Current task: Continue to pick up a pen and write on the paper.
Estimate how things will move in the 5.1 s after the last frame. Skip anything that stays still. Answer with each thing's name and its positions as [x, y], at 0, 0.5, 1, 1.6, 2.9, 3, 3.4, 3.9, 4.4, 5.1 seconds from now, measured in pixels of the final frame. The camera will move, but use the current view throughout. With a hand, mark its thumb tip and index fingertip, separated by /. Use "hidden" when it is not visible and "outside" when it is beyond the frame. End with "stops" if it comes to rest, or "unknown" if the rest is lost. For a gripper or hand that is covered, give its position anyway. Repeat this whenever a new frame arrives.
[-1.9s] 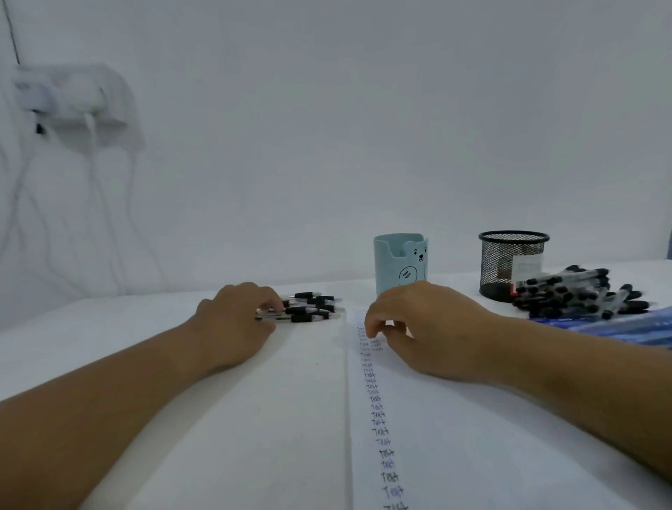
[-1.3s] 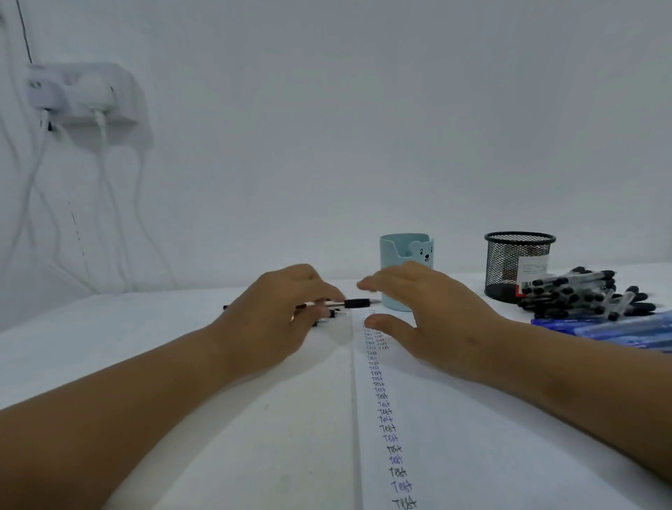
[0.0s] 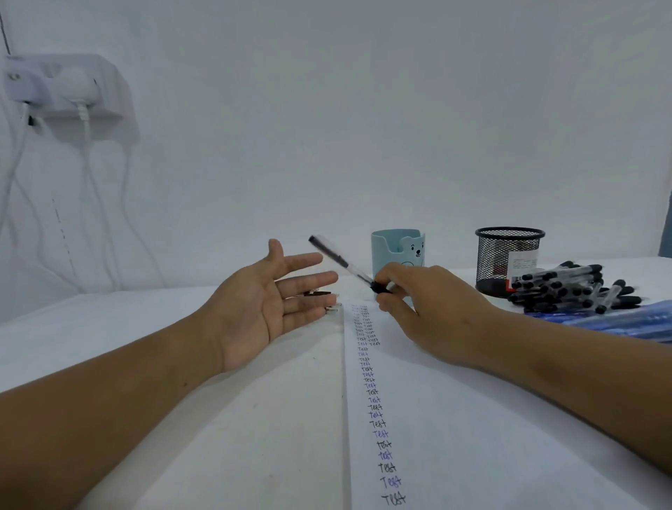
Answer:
clear pen with black grip: [357, 271] [419, 278] [403, 286] [400, 287] [405, 284] [403, 284] [420, 261] [376, 291] [420, 277] [559, 270]
left hand: [283, 240]/[322, 263] [356, 353]/[363, 345] [355, 352]/[362, 345] [356, 353]/[362, 349] [355, 353]/[362, 347] [354, 353]/[362, 348] [355, 352]/[361, 347] [355, 352]/[362, 347] [351, 339]/[354, 340] [387, 362]/[374, 329]
right hand: [379, 291]/[375, 291] [373, 316]/[387, 313] [360, 323]/[383, 328] [364, 327]/[387, 329] [373, 322]/[395, 323] [372, 323]/[396, 321] [374, 254]/[400, 294] [374, 289]/[378, 302] [427, 278]/[404, 274] [580, 250]/[538, 264]

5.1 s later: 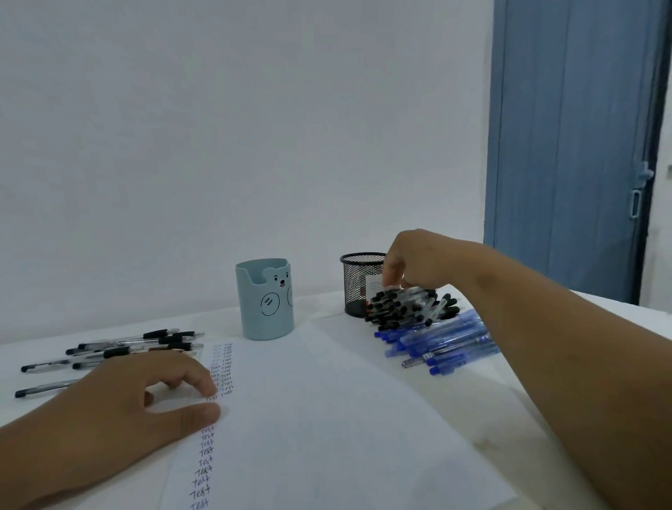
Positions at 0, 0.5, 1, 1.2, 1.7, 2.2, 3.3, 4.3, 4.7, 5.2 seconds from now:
clear pen with black grip: [58, 386] [58, 386] [98, 379] [106, 369] [174, 347] [201, 333] [249, 323] stops
left hand: [209, 418]/[221, 374] [190, 378]/[199, 369] [120, 375]/[133, 369] [122, 361]/[127, 364] [147, 332]/[156, 346] [130, 324]/[159, 326] [202, 408]/[210, 392] stops
right hand: [415, 273]/[386, 286] [282, 318]/[259, 333] [226, 372]/[213, 384] [214, 367]/[203, 360] [232, 334]/[228, 340] [238, 334]/[236, 337] [201, 357]/[234, 373] [217, 365]/[238, 378] [222, 363]/[244, 375] [226, 362]/[243, 373]

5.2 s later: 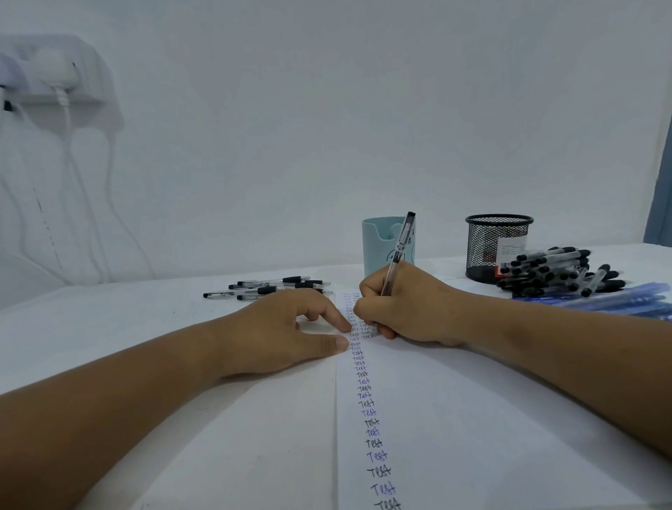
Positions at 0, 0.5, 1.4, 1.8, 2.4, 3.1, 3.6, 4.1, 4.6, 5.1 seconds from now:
clear pen with black grip: [395, 267] [396, 265] [379, 272] [445, 242] [547, 249] [544, 254] hidden hidden hidden hidden
clear pen with black grip: [242, 293] [242, 293] [242, 293] [242, 293] [242, 293] [242, 293] [242, 293] [242, 293] [240, 298] [271, 255]
left hand: [347, 342]/[352, 329] [347, 341]/[351, 330] [346, 338]/[351, 328] [339, 327]/[347, 310] [334, 341]/[349, 326] [337, 337]/[352, 324] [344, 326]/[359, 311] [266, 307]/[281, 295] [255, 301]/[267, 302] [267, 255]/[281, 242]
right hand: [363, 306]/[380, 317] [357, 296]/[381, 314] [368, 276]/[370, 273] [448, 242]/[432, 242] [569, 234]/[527, 244] [567, 234]/[519, 251] [467, 230]/[436, 238] [349, 319]/[343, 322] stops

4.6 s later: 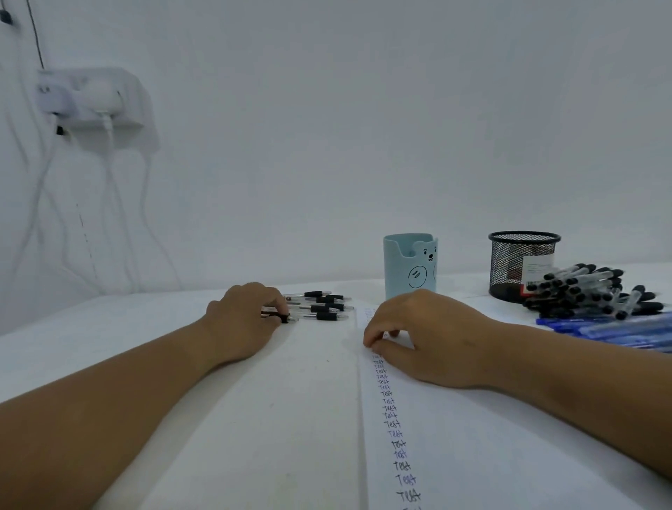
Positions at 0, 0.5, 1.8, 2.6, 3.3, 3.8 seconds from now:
clear pen with black grip: [265, 312] [296, 272] [373, 282] [375, 281] [439, 283] [421, 292]
left hand: [278, 316]/[290, 316] [293, 271]/[306, 260] [348, 308]/[335, 305] [344, 310]/[344, 302] [361, 337]/[367, 323] [368, 352]/[371, 348]
right hand: [374, 339]/[368, 346] [374, 339]/[366, 344] [415, 249]/[375, 276] [421, 248]/[382, 271] [381, 291]/[408, 298] [376, 330]/[403, 338]

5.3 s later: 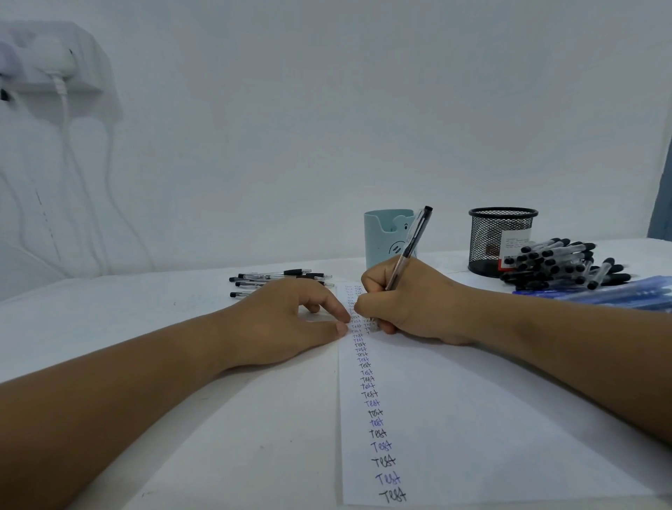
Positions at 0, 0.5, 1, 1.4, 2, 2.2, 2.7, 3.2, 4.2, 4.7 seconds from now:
clear pen with black grip: [403, 262] [401, 262] [402, 261] [401, 262] [399, 260] [404, 259] [381, 251] [377, 250] [503, 236] [560, 243]
left hand: [347, 327]/[350, 321] [346, 326]/[350, 320] [347, 326]/[350, 320] [347, 326]/[350, 320] [346, 326]/[349, 322] [347, 327]/[350, 322] [344, 326]/[348, 321] [342, 325]/[348, 321] [352, 318]/[368, 301] [347, 323]/[365, 305]
right hand: [363, 303]/[388, 305] [364, 303]/[394, 298] [364, 303]/[393, 297] [366, 301]/[392, 299] [366, 305]/[392, 302] [362, 298]/[389, 301] [373, 232]/[376, 243] [376, 252]/[376, 260] [512, 233]/[494, 231] [580, 232]/[539, 237]

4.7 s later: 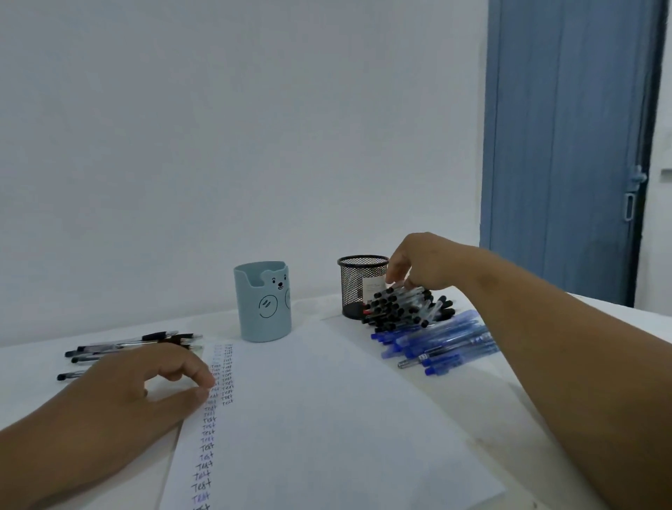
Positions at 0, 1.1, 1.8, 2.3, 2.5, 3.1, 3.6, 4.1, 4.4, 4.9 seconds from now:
clear pen with black grip: [80, 374] [121, 379] [186, 345] [203, 328] [204, 331] [207, 323] [255, 324] stops
left hand: [202, 395]/[218, 374] [116, 374]/[133, 377] [153, 339]/[172, 344] [133, 315]/[176, 321] [132, 318]/[170, 324] [126, 303]/[172, 310] [203, 397]/[211, 380] [201, 400]/[210, 388] stops
right hand: [418, 278]/[390, 283] [229, 371]/[216, 371] [234, 335]/[234, 344] [238, 332]/[250, 347] [239, 334]/[248, 348] [237, 334]/[238, 344] [194, 351]/[221, 363] [213, 377]/[241, 367] stops

